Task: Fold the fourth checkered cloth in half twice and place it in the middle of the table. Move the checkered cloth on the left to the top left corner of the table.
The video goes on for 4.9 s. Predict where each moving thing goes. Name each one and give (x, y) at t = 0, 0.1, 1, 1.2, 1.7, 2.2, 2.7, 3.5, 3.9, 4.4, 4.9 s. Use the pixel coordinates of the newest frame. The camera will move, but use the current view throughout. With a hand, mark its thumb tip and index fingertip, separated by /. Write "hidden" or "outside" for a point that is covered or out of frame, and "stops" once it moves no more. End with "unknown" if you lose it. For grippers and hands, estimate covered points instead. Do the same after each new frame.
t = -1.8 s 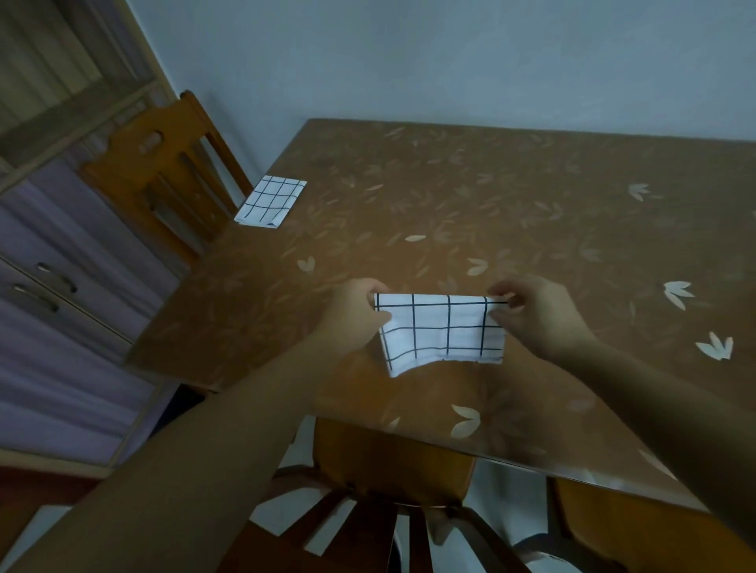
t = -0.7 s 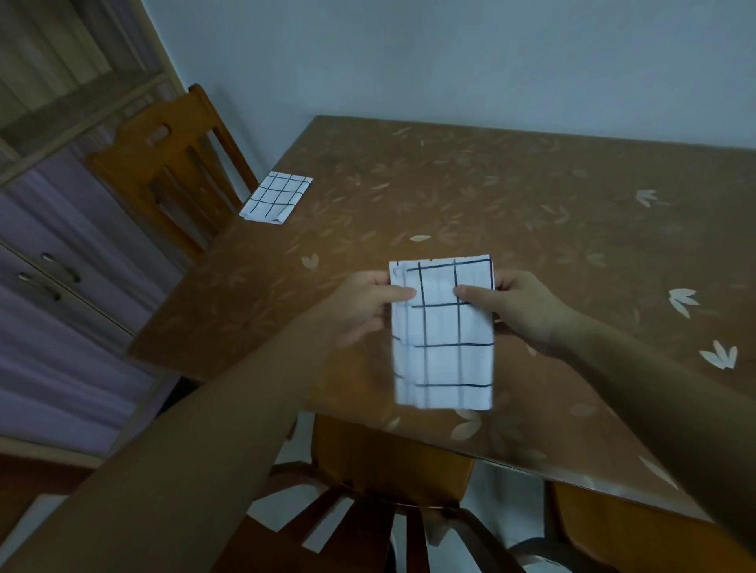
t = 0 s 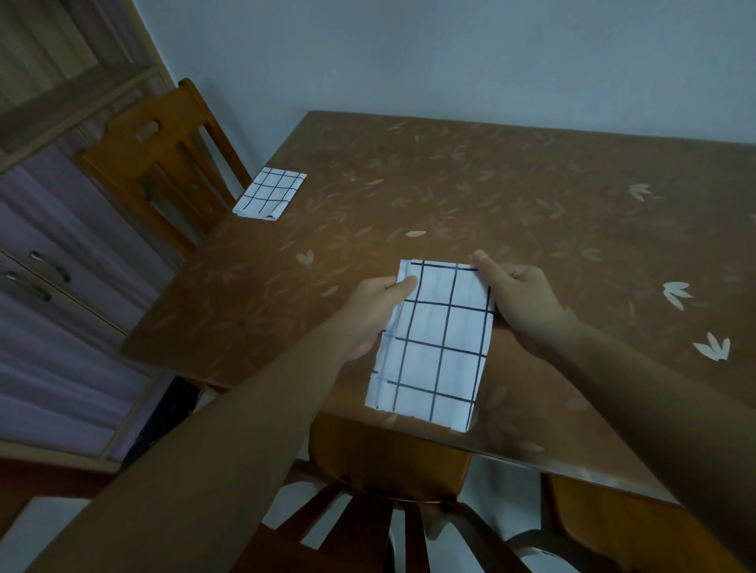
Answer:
white checkered cloth: (432, 343) (425, 336) (409, 359) (417, 352) stops
left hand: (421, 277)/(423, 295) (406, 274)/(407, 291) (349, 294)/(344, 286) (340, 309)/(335, 288) (107, 307)/(125, 267) (56, 225)/(77, 193) (143, 164)/(164, 147) (252, 172)/(265, 161) (261, 165)/(270, 160) (265, 165)/(275, 158) (256, 155)/(267, 146)
right hand: (474, 250)/(464, 289) (462, 265)/(443, 295) (439, 386)/(443, 391) (434, 371)/(441, 374) (168, 296)/(223, 271) (127, 231)/(183, 212) (164, 170)/(201, 168) (274, 199)/(284, 206) (276, 197)/(273, 201) (281, 192)/(278, 197) (278, 182)/(291, 190)

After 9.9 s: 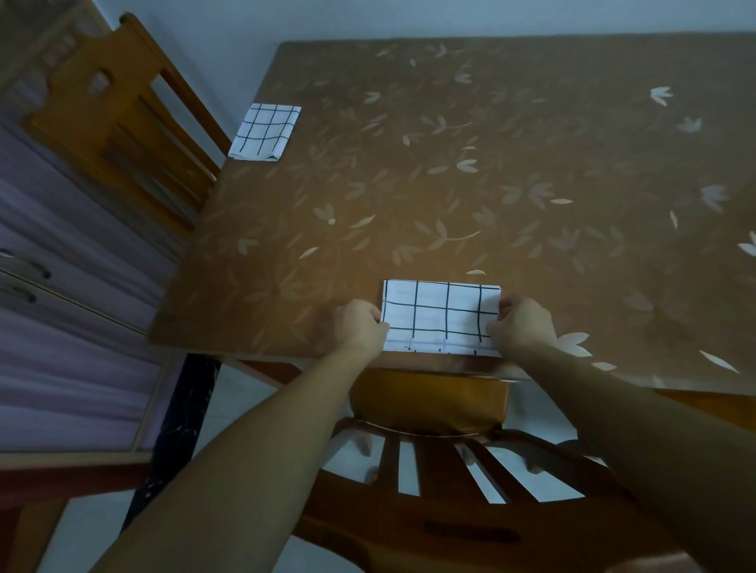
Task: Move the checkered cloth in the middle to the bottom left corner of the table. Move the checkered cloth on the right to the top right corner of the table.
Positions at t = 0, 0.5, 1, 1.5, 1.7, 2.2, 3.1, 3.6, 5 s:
left hand: (385, 320)/(381, 321) (404, 315)/(392, 281) (451, 342)/(423, 279) (531, 462)/(486, 368) (655, 563)/(575, 425) outside outside outside outside
right hand: (497, 322)/(491, 310) (493, 314)/(505, 285) (553, 335)/(569, 291) (658, 465)/(694, 397) outside outside outside outside outside

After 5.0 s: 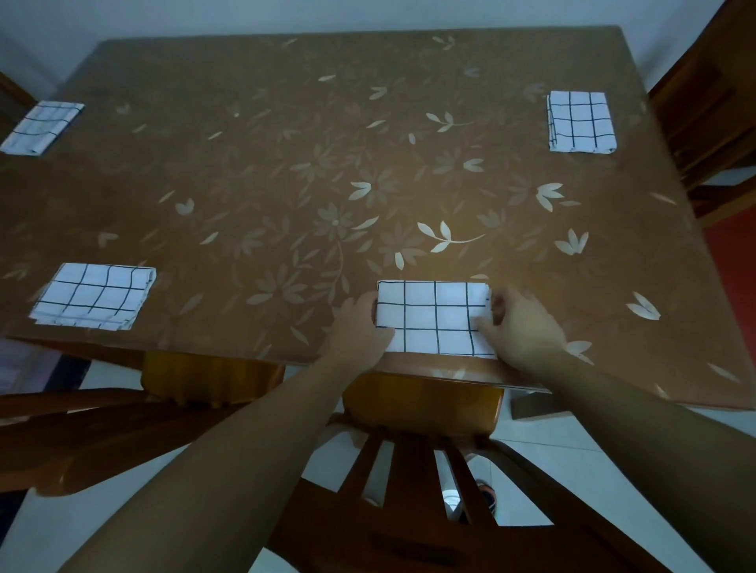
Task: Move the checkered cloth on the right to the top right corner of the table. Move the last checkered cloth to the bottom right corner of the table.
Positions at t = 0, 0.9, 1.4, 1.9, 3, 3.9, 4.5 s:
left hand: (393, 323)/(379, 289) (405, 345)/(397, 288) (393, 304)/(383, 268) (449, 294)/(440, 259) outside outside (673, 108)/(639, 125)
right hand: (473, 314)/(490, 303) (446, 334)/(464, 282) (448, 309)/(475, 264) (590, 303)/(597, 265) outside outside (699, 44)/(671, 44)

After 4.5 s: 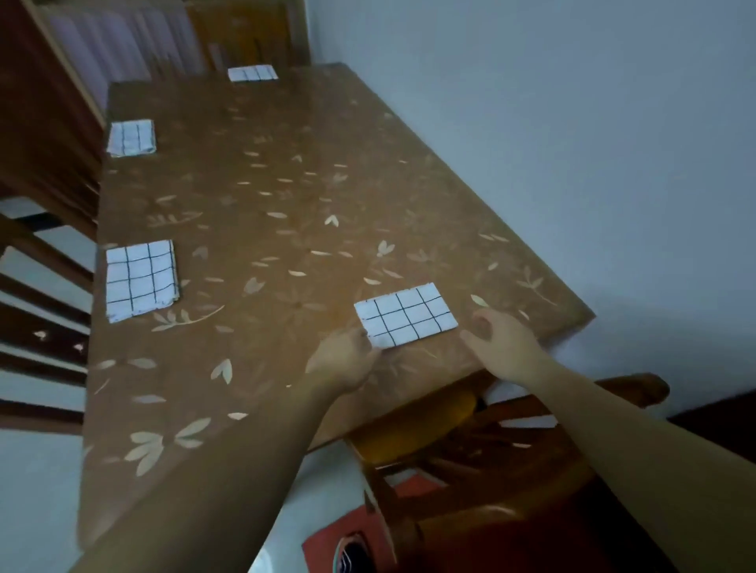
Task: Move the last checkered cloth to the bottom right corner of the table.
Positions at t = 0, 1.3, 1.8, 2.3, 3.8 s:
white checkered cloth: (405, 315) (407, 312) (413, 321) (426, 333) (436, 333)
left hand: (380, 345)/(370, 337) (381, 336)/(372, 349) (385, 344)/(366, 356) (395, 361)/(384, 374) (394, 293)/(369, 288)
right hand: (461, 330)/(470, 318) (448, 308)/(456, 322) (453, 319)/(457, 323) (462, 331)/(471, 334) (445, 274)/(446, 263)

